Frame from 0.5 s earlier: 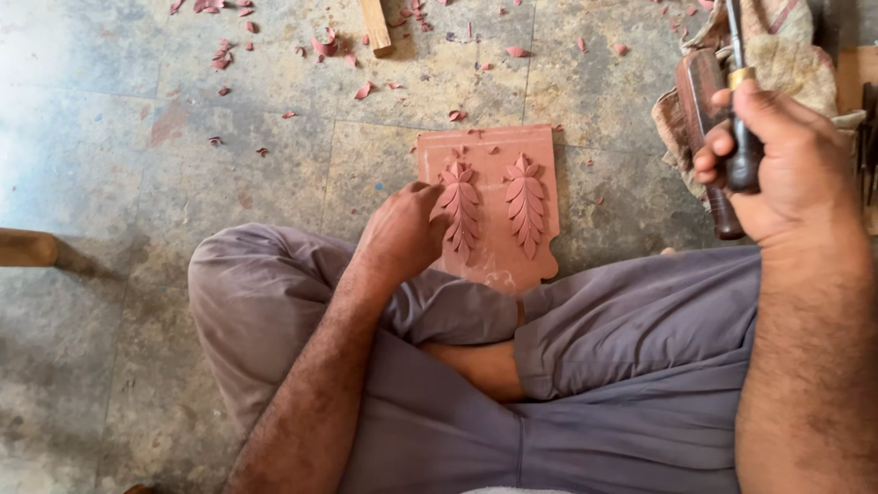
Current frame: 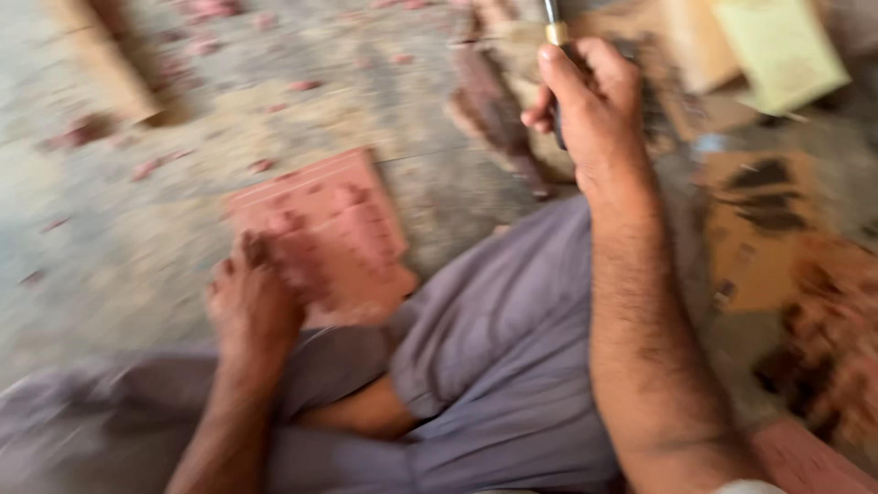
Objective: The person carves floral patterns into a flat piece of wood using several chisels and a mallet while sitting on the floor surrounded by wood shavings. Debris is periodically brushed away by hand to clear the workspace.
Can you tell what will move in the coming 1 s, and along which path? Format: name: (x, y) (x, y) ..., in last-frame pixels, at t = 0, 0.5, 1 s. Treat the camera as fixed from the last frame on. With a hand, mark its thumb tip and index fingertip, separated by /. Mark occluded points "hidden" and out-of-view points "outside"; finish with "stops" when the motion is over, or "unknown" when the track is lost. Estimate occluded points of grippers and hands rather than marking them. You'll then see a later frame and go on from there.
black-handled chisel with brass ferrule: (557, 37) (746, 228) (737, 295)
left hand: (292, 287)/(268, 247) (270, 275)/(251, 250) (267, 279)/(250, 258)
right hand: (547, 50)/(544, 66) (730, 238)/(736, 242) (714, 299)/(723, 304)

